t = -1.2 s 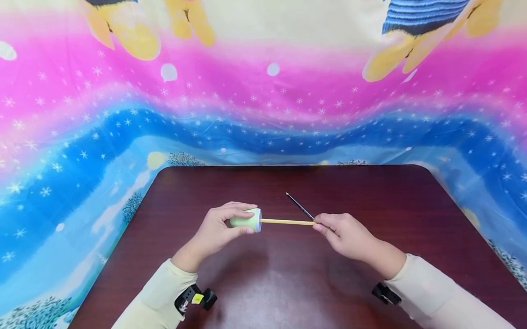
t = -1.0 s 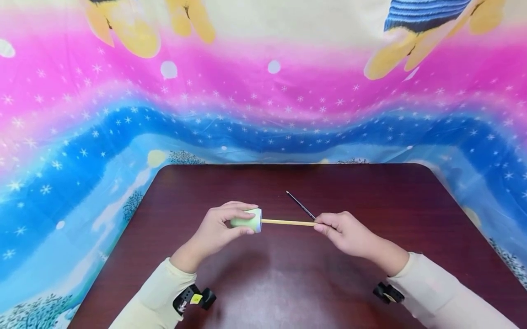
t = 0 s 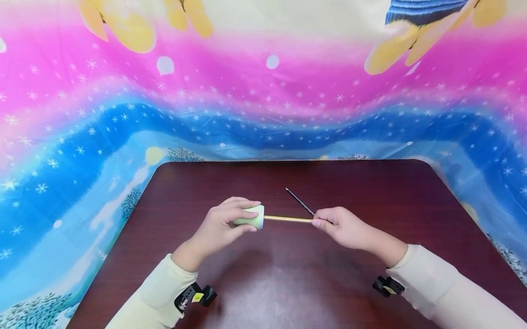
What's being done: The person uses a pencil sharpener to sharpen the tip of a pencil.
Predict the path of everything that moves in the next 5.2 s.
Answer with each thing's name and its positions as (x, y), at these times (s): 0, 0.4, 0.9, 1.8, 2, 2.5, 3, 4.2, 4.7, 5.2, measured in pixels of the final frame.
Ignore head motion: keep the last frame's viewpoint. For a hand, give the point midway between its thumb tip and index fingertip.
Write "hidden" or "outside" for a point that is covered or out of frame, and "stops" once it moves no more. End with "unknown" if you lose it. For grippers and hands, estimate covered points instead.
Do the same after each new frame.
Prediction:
yellow pencil: (295, 219) (293, 208) (292, 214) (293, 208) (293, 210) (291, 212) (292, 211) (292, 211) (294, 215) (296, 217)
left hand: (259, 223) (257, 213) (256, 216) (255, 213) (256, 214) (257, 217) (254, 214) (257, 214) (258, 218) (259, 221)
right hand: (319, 229) (311, 208) (318, 217) (318, 208) (319, 209) (315, 215) (320, 210) (318, 213) (320, 223) (321, 225)

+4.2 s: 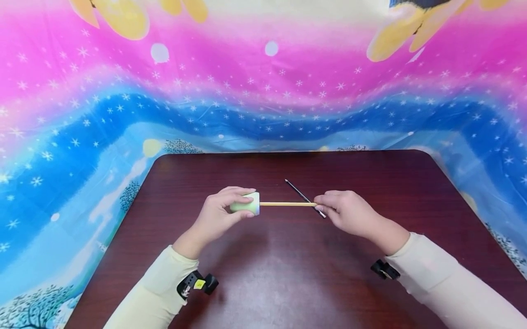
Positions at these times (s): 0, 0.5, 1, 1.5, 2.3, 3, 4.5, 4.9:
left hand: (256, 207) (258, 212) (259, 215) (254, 206) (253, 206) (260, 219) (257, 211) (258, 205)
right hand: (318, 205) (320, 216) (321, 218) (320, 204) (314, 205) (322, 220) (318, 216) (314, 201)

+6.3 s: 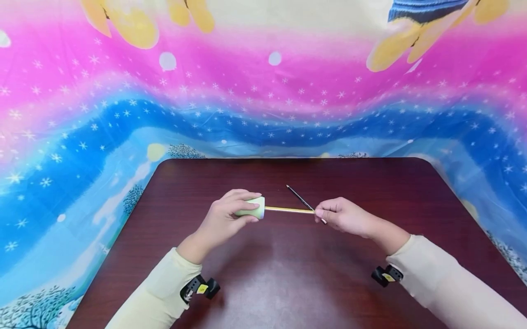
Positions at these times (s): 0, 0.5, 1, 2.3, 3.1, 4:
right hand: (319, 218) (316, 206) (313, 215) (315, 217) (319, 211) (319, 222)

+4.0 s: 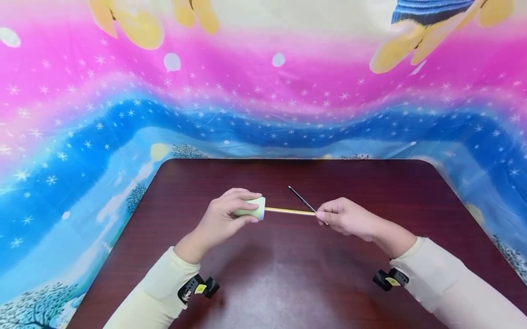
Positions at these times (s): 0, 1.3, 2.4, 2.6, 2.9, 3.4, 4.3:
right hand: (322, 222) (320, 220) (319, 216) (318, 217) (319, 208) (315, 217) (320, 207)

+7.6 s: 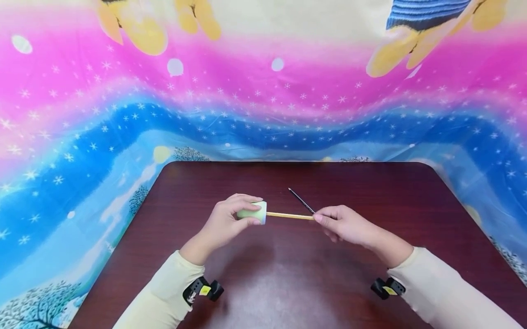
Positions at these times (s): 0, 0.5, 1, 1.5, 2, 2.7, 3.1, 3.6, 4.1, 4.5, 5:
yellow pencil: (296, 217) (294, 218) (297, 218) (299, 209) (300, 215) (297, 214) (298, 217) (296, 206) (299, 215) (300, 217) (298, 209)
right hand: (315, 220) (319, 219) (320, 227) (323, 208) (322, 224) (320, 215) (321, 226) (317, 207) (321, 220) (318, 220) (324, 209)

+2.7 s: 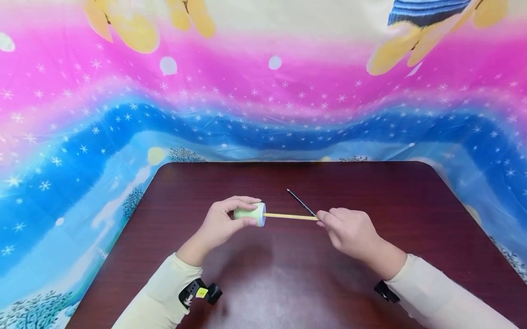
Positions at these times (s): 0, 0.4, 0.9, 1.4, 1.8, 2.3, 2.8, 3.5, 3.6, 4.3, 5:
right hand: (320, 218) (322, 230) (317, 210) (321, 224) (318, 223) (324, 213) (322, 221) (323, 208) (325, 209) (324, 217) (325, 219)

